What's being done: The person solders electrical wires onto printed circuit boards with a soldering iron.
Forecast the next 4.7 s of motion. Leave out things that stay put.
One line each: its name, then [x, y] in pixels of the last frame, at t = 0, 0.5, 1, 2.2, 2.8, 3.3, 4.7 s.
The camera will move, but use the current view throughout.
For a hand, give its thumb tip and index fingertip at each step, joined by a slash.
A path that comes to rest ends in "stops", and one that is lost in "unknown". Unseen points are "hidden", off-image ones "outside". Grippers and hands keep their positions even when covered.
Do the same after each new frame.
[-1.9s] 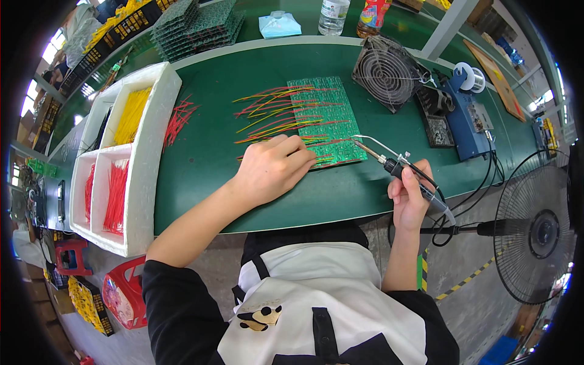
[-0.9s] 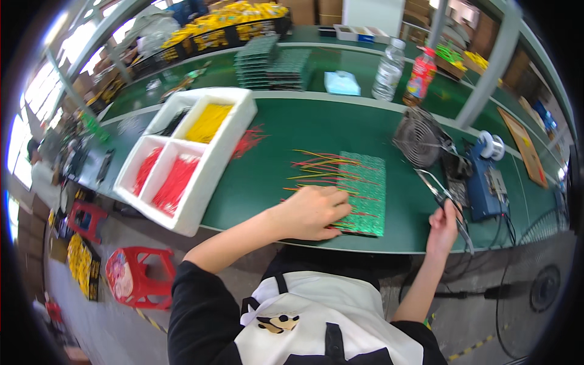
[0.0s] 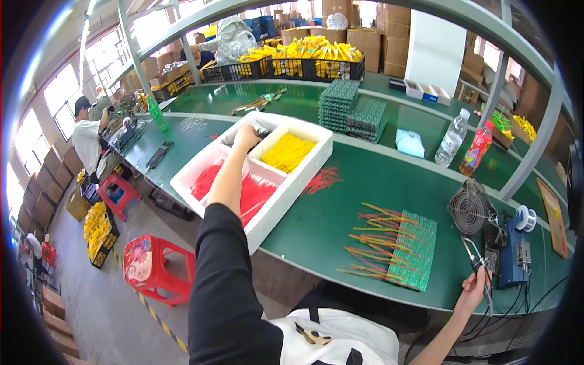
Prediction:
soldering iron with solder feed tube: [480, 270] [480, 267] [482, 266] [477, 271] [465, 265] [462, 267] [453, 274]
small bunch of black wires: [259, 131] [258, 124] [255, 118] [404, 220] [403, 226] [403, 236] [403, 235]
left hand: [260, 141]/[256, 137] [259, 127]/[259, 126] [256, 115]/[256, 115] [404, 226]/[401, 223] [408, 233]/[407, 230] [406, 239]/[408, 235] [406, 239]/[408, 234]
right hand: [484, 267]/[481, 272] [486, 266]/[482, 272] [486, 266]/[484, 271] [476, 267]/[475, 270] [464, 260]/[465, 264] [463, 265]/[463, 268] [455, 269]/[455, 275]

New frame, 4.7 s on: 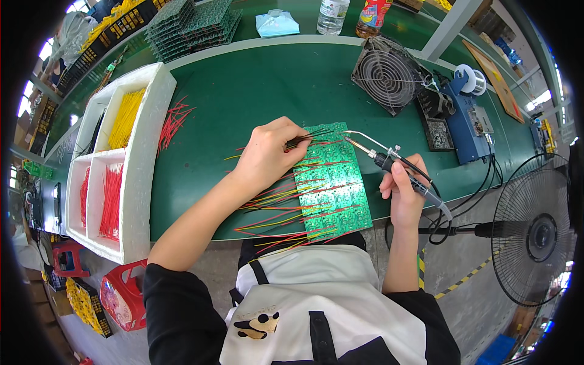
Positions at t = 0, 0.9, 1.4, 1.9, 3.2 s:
right hand: [396, 163]/[398, 169] [384, 165]/[390, 169] stops

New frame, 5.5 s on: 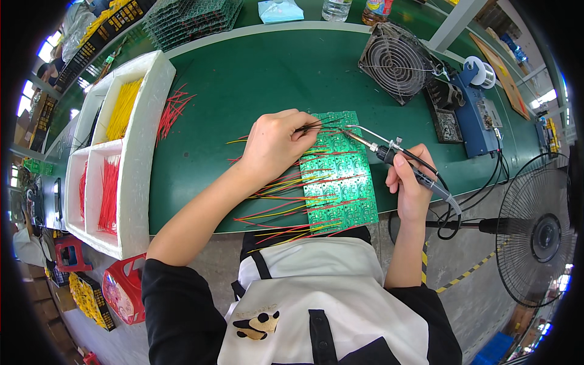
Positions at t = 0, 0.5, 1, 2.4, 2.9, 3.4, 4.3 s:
soldering iron with solder feed tube: [396, 161] [398, 158] [397, 159] [430, 160] [428, 161] [419, 153] [398, 157]
green circuit board panel with attached wires: [338, 172] [338, 172] [338, 172] [338, 172] [335, 170] [335, 143] [333, 144]
small bunch of black wires: [308, 127] [308, 128] [308, 127] [278, 84] [296, 95] [313, 106] [313, 125]
left hand: [312, 134]/[315, 127] [311, 132]/[316, 122] [313, 130]/[316, 122] [285, 89]/[284, 99] [325, 170]/[322, 167] [312, 120]/[310, 116] [311, 127]/[314, 122]
right hand: [398, 155]/[402, 162] [400, 153]/[404, 159] [398, 154]/[403, 160] [431, 155]/[431, 159] [427, 155]/[428, 158] [418, 148]/[419, 150] [400, 149]/[404, 160]

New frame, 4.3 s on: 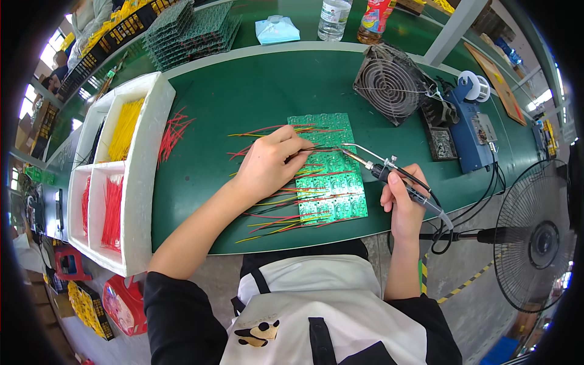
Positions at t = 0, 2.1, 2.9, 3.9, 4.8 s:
soldering iron with solder feed tube: [391, 179] [390, 180] [389, 180] [417, 173] [413, 173]
green circuit board panel with attached wires: [328, 168] [328, 168] [328, 168] [327, 168] [326, 154]
right hand: [393, 171]/[397, 181] [389, 176]/[395, 179] [387, 177]/[394, 180] [421, 169]/[420, 173] [415, 170]/[414, 172]

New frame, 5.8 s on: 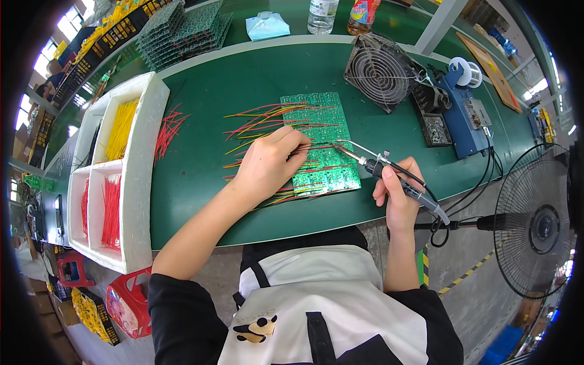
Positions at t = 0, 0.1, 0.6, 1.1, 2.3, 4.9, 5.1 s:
soldering iron with solder feed tube: [385, 173] [385, 173] [391, 172] [407, 164] [411, 158] [389, 178] [390, 178]

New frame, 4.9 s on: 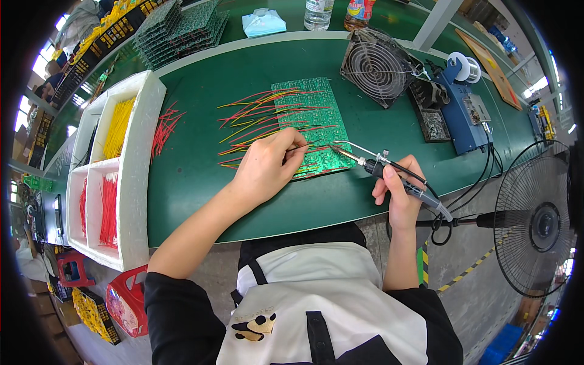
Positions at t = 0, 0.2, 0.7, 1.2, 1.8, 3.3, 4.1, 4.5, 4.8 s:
soldering iron with solder feed tube: [386, 173] [387, 174] [407, 160] [408, 160] [413, 151] [398, 179] [397, 180] [398, 183] [396, 187]
green circuit board panel with attached wires: [312, 126] [312, 126] [312, 126] [311, 124] [313, 114] stops
small bunch of black wires: [302, 148] [302, 148] [301, 149] hidden hidden [315, 153] stops
left hand: [303, 149]/[298, 146] [302, 149]/[298, 146] [302, 150]/[298, 147] [309, 181]/[313, 177] [312, 167]/[311, 162] [304, 154]/[309, 149] [308, 156]/[313, 151] stops
right hand: [388, 166]/[392, 174] [388, 166]/[392, 173] [405, 160]/[409, 163] [400, 159]/[409, 155] [405, 148]/[411, 146] [399, 175]/[405, 178] [397, 179]/[404, 181] [397, 183]/[403, 183] [393, 188]/[400, 184]

